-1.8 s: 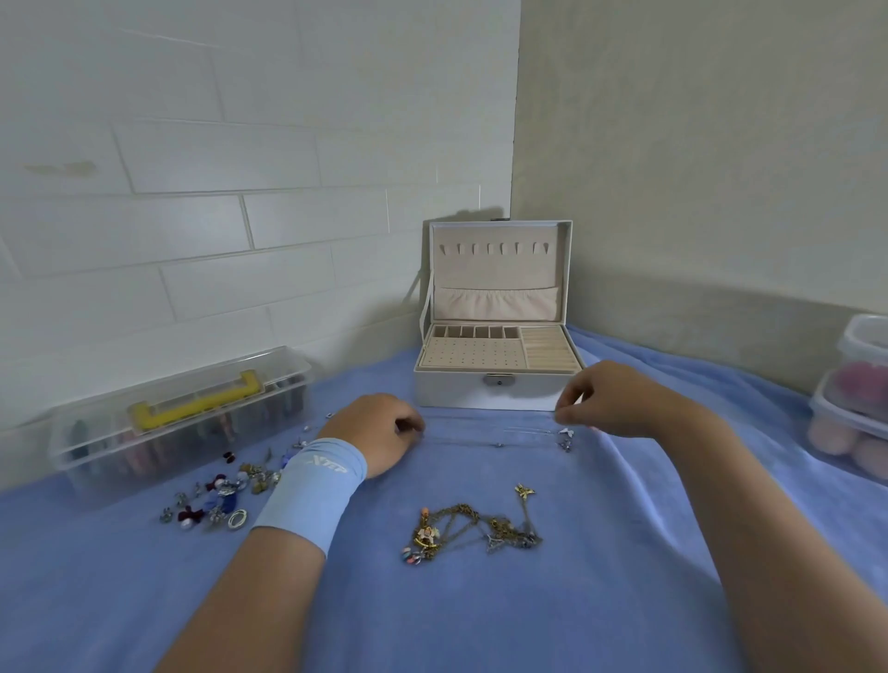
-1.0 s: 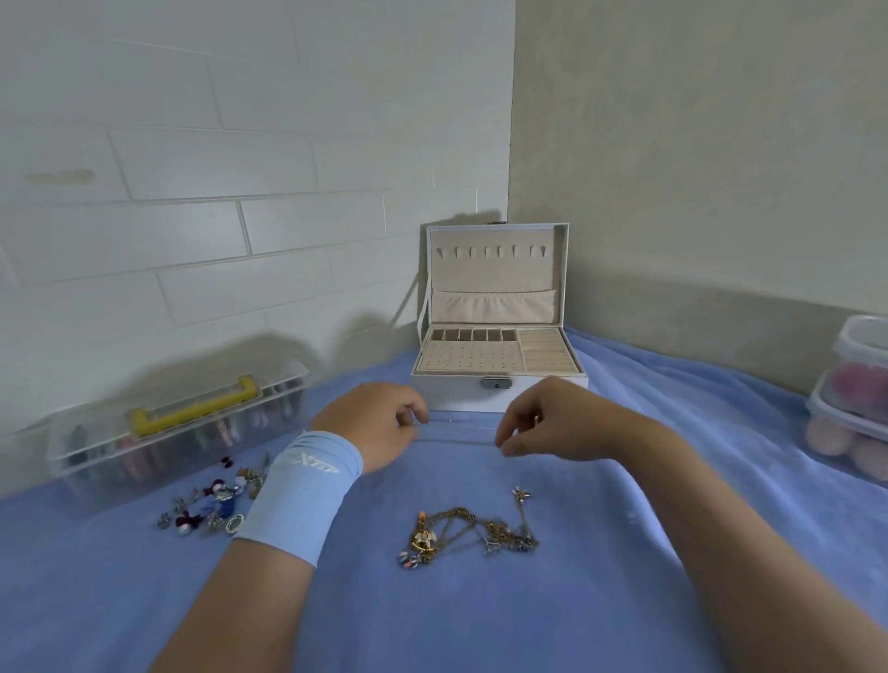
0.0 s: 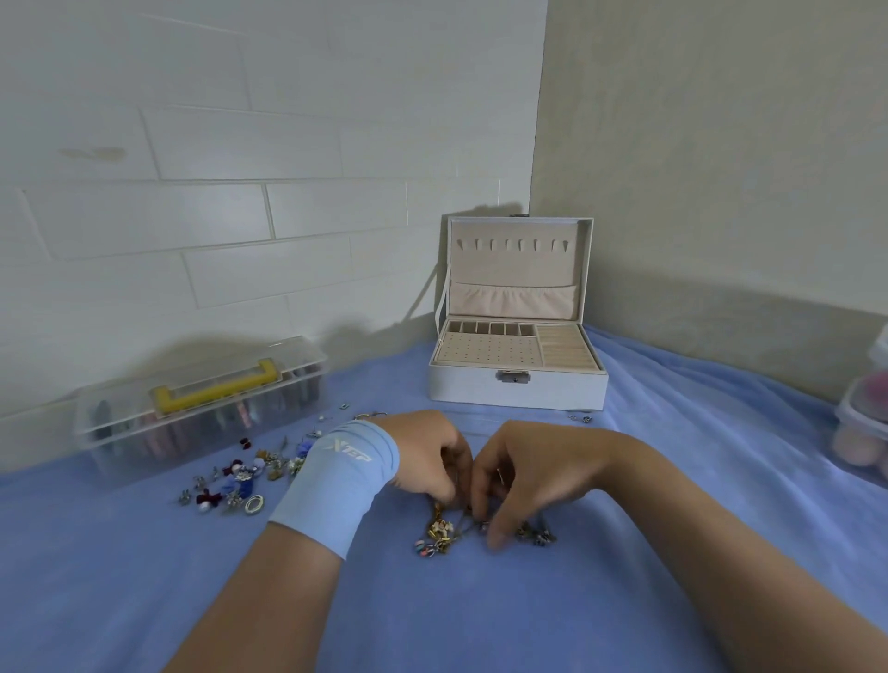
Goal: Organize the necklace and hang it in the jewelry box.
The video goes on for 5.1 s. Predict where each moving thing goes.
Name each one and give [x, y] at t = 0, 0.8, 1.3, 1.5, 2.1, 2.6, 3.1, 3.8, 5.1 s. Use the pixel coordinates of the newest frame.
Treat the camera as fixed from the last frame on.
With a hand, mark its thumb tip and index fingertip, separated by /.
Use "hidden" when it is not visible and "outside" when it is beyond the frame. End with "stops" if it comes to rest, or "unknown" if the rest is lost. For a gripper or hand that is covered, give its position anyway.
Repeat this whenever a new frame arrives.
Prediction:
thin silver chain necklace: [469, 513] [481, 414] [466, 408] [483, 395] [471, 400] [480, 388] [502, 438] [504, 449] [492, 451]
long silver pendant necklace: [512, 528] [512, 528] [512, 528] [512, 528] [512, 528] [512, 528] [512, 528] [512, 528] [472, 493]
left hand: [460, 497]/[461, 489] [481, 434]/[490, 446] [458, 416]/[465, 434] [438, 441]/[447, 450] [428, 398]/[445, 377] [463, 391]/[475, 406] [436, 436]/[437, 442] [421, 427]/[437, 439] [411, 442]/[400, 448]
right hand: [482, 540]/[478, 518] [497, 364]/[499, 383] [531, 343]/[514, 355] [549, 334]/[536, 351] [493, 365]/[490, 375] [509, 363]/[508, 375] [579, 446]/[582, 453] [586, 459]/[585, 457] [496, 476]/[500, 484]

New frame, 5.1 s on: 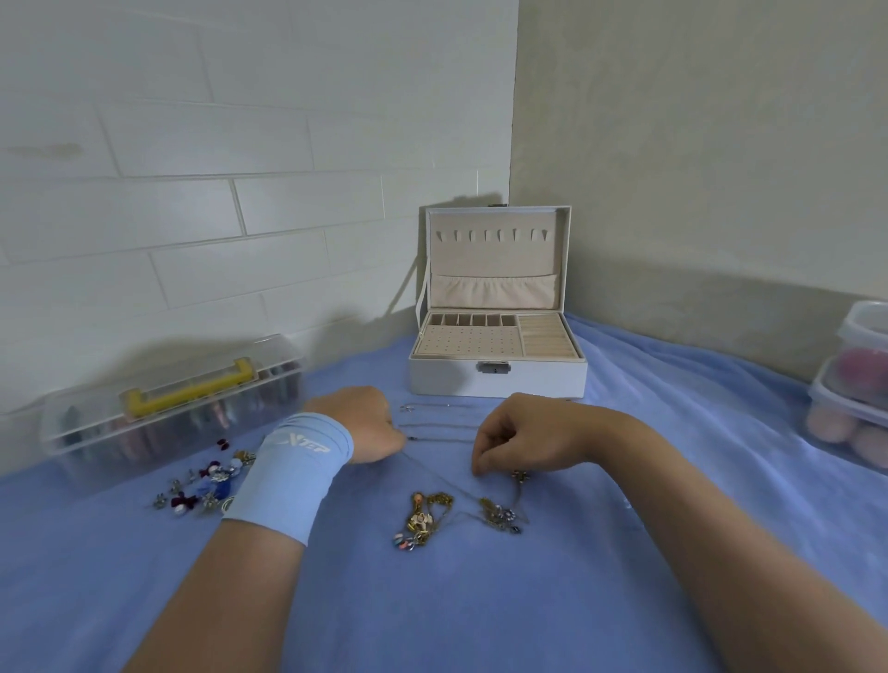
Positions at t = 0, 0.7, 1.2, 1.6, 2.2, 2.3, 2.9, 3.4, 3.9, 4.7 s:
long silver pendant necklace: [451, 484] [465, 486] [449, 452] [427, 437] [422, 415] [422, 416] [452, 407] [453, 455] [498, 426] [483, 456]
gold necklace with small pendant: [508, 504] [488, 500] [491, 487] [499, 485] [502, 496] stops
left hand: [390, 436]/[380, 443] [442, 464]/[442, 467] [421, 419]/[421, 427] [402, 394]/[389, 408] [419, 389]/[414, 392] [415, 383]/[410, 387] [389, 405]/[399, 421] [371, 461]/[360, 470] [489, 426]/[502, 423] [400, 451]/[407, 458]
right hand: [475, 467]/[479, 475] [486, 489]/[486, 491] [509, 492]/[505, 486] [474, 483]/[483, 478] [427, 433]/[418, 427] [435, 423]/[427, 435] [510, 394]/[509, 409] [537, 450]/[529, 458] [514, 416]/[491, 413] [577, 465]/[578, 461]

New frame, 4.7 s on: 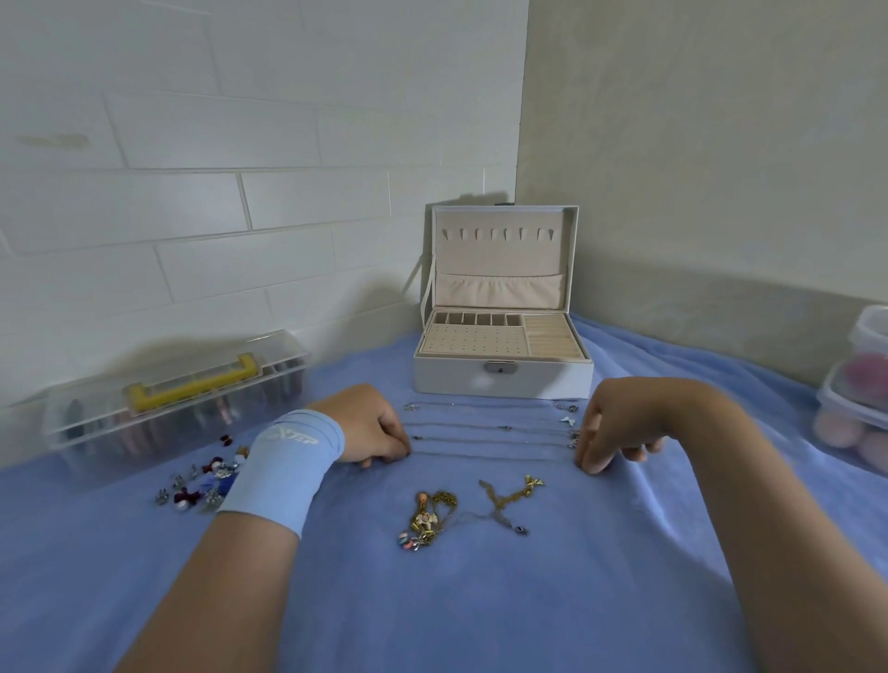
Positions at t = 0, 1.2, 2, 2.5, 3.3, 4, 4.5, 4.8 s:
gold necklace with small pendant: [508, 497] [503, 501] [480, 457] [461, 447] [421, 457] [445, 428] [409, 420] [439, 368]
gold necklace with colorful charms: [426, 520] [411, 538] [374, 560] stops
left hand: [405, 450]/[412, 457] [442, 529]/[439, 528] [451, 508]/[434, 499] [458, 438]/[457, 436] [386, 454]/[383, 467] [442, 418]/[448, 406] [398, 382]/[407, 399] [400, 395]/[408, 421]
right hand: [584, 467]/[584, 463] [521, 499]/[519, 494] [481, 443]/[494, 454] [451, 421]/[464, 439] [434, 418]/[444, 451] [443, 381]/[450, 414] [449, 406]/[461, 423] [478, 350]/[475, 365]

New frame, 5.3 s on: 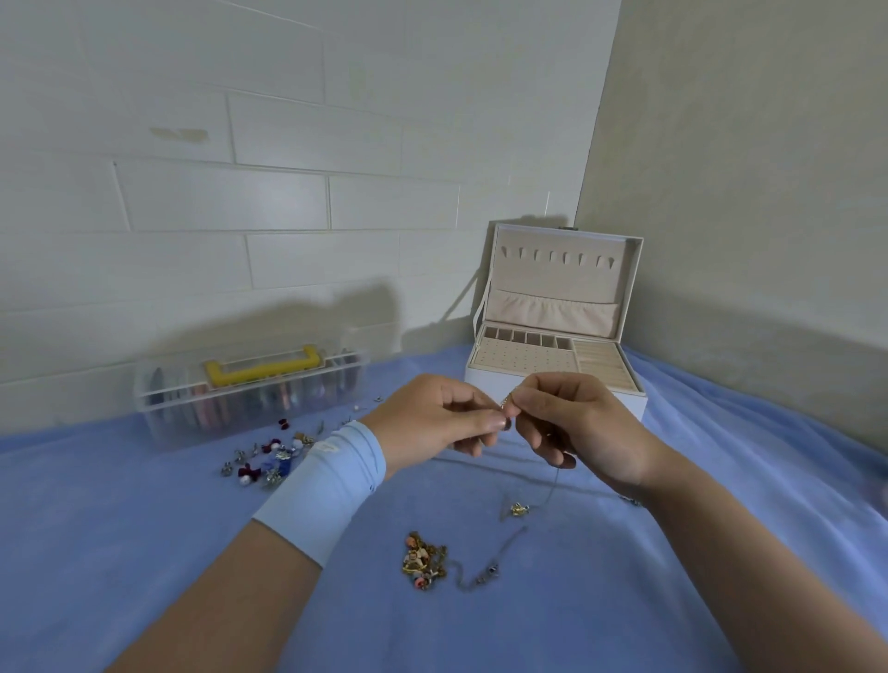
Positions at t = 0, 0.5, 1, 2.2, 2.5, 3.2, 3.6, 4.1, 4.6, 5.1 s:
gold necklace with small pendant: [534, 465] [468, 413] [476, 411] [578, 532] [574, 529] [452, 536] stops
silver necklace with bead pendant: [490, 570] [490, 570] [490, 570] [490, 570] [490, 570] [488, 569] [477, 490] [489, 448] [453, 461] [443, 494]
gold necklace with colorful charms: [423, 561] [423, 561] [423, 561] [423, 561] [423, 561] [419, 567] [397, 569] [390, 567] stops
left hand: [500, 417]/[504, 421] [436, 347]/[449, 348] [402, 355]/[408, 372] [451, 472]/[460, 471] [444, 470]/[454, 477] [432, 562]/[442, 552] [389, 565]/[418, 536] [459, 467]/[470, 484] [445, 424]/[453, 463] [440, 449]/[432, 479]
right hand: [516, 392]/[512, 423] [484, 459]/[483, 473] [525, 409]/[517, 429] [617, 497]/[639, 505] [632, 517]/[635, 522] [499, 548]/[492, 542] [494, 472]/[498, 481] [521, 411]/[523, 427] [487, 457]/[463, 460] [456, 469]/[458, 485]

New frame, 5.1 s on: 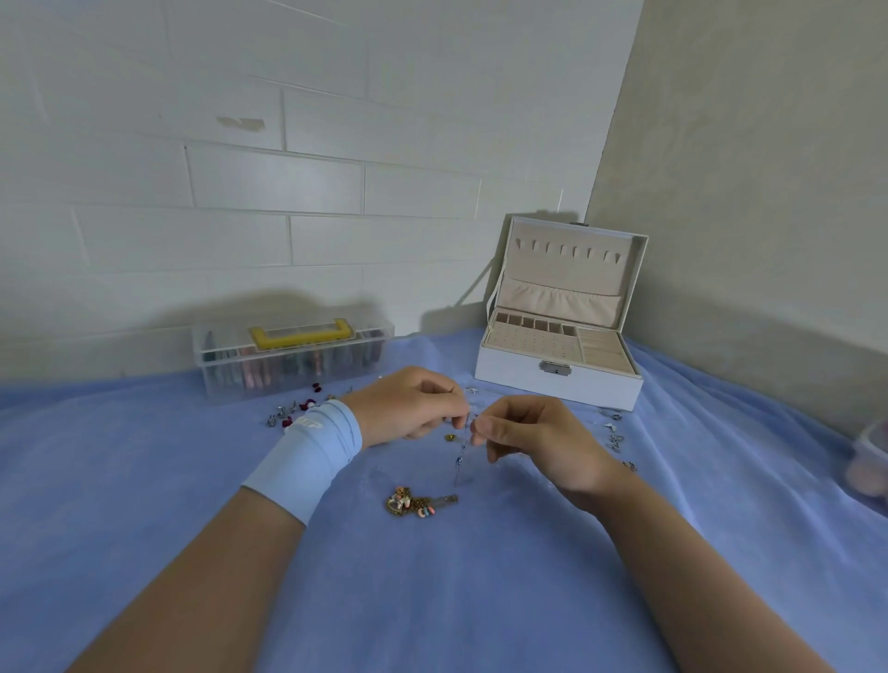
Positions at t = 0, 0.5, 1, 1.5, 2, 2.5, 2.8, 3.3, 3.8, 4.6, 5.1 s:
silver necklace with bead pendant: [465, 443] [473, 420] [495, 387] [496, 392] [477, 428] [463, 399] [475, 405] [547, 479] [525, 467] stops
gold necklace with colorful charms: [415, 504] [415, 504] [415, 504] [415, 504] [415, 504] [415, 504] [415, 504] [415, 504] [415, 504] [448, 469] [434, 456]
left hand: [462, 407]/[455, 430] [461, 392]/[457, 396] [443, 417]/[446, 440] [443, 356]/[446, 374] [462, 346]/[473, 358] [444, 318]/[460, 326] [427, 353]/[433, 370] [448, 447]/[432, 462] [439, 434]/[438, 443] [455, 429]/[460, 435] [461, 400]/[476, 418]
right hand: [475, 424]/[477, 437] [518, 375]/[558, 424] [535, 366]/[521, 381] [530, 380]/[557, 410] [504, 386]/[496, 413] [461, 437]/[465, 436] [515, 435]/[508, 447] [584, 489]/[592, 491] [509, 453]/[500, 454] [473, 397]/[476, 414] [489, 372]/[476, 389]

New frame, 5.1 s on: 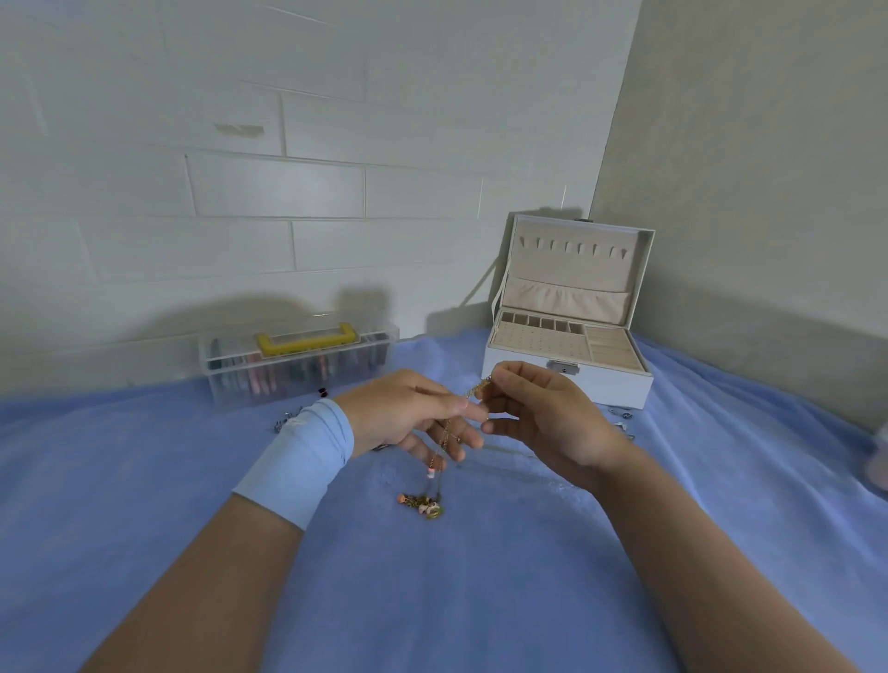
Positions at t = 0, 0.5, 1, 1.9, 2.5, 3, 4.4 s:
gold necklace with colorful charms: [441, 461] [438, 455] [436, 453] [438, 444] [449, 382] [471, 399] [537, 219]
left hand: [467, 403]/[483, 421] [461, 392]/[462, 406] [444, 333]/[459, 348] [420, 332]/[425, 327] [357, 293]/[342, 323] [380, 322]/[377, 342] [524, 216]/[515, 232]
right hand: [495, 374]/[482, 392] [489, 394]/[488, 383] [524, 378]/[537, 400] [483, 384]/[437, 417] [506, 408]/[520, 448] [538, 417]/[535, 441] [545, 218]/[539, 229]

